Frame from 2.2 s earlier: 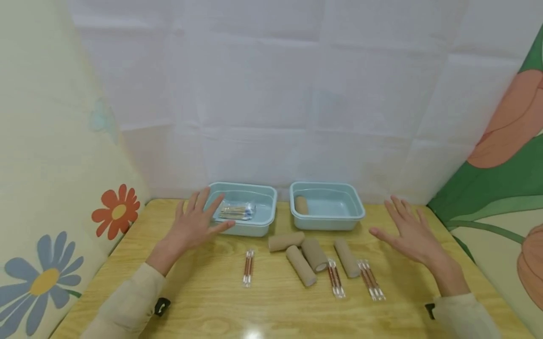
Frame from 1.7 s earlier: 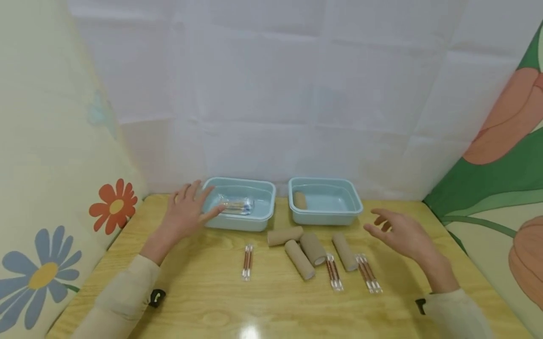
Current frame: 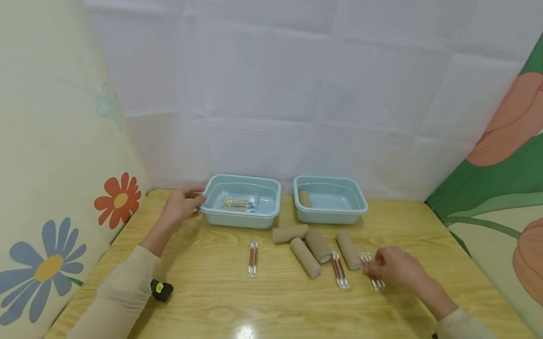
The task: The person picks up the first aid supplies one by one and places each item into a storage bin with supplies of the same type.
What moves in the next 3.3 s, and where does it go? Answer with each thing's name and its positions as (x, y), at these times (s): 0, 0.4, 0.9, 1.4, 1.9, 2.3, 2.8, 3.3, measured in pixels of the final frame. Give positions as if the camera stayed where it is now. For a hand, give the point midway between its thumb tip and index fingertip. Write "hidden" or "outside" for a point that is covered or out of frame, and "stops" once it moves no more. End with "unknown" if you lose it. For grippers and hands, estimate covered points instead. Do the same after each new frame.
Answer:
packet of brown iodine swabs: (372, 271) (373, 271) (373, 270) (375, 269) (377, 262) (372, 255) (362, 246) (344, 236)
right hand: (351, 265) (350, 267) (348, 266) (349, 267) (351, 261) (348, 254) (338, 248) (324, 240)

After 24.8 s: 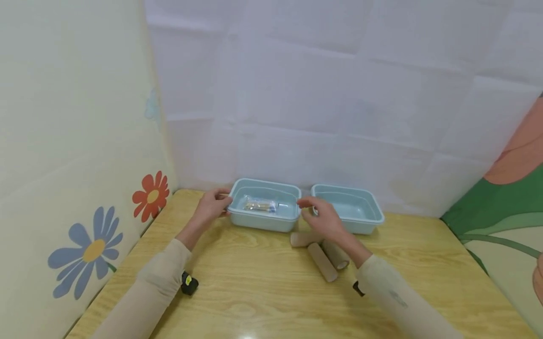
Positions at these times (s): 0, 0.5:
right hand: (282, 206) (311, 202)

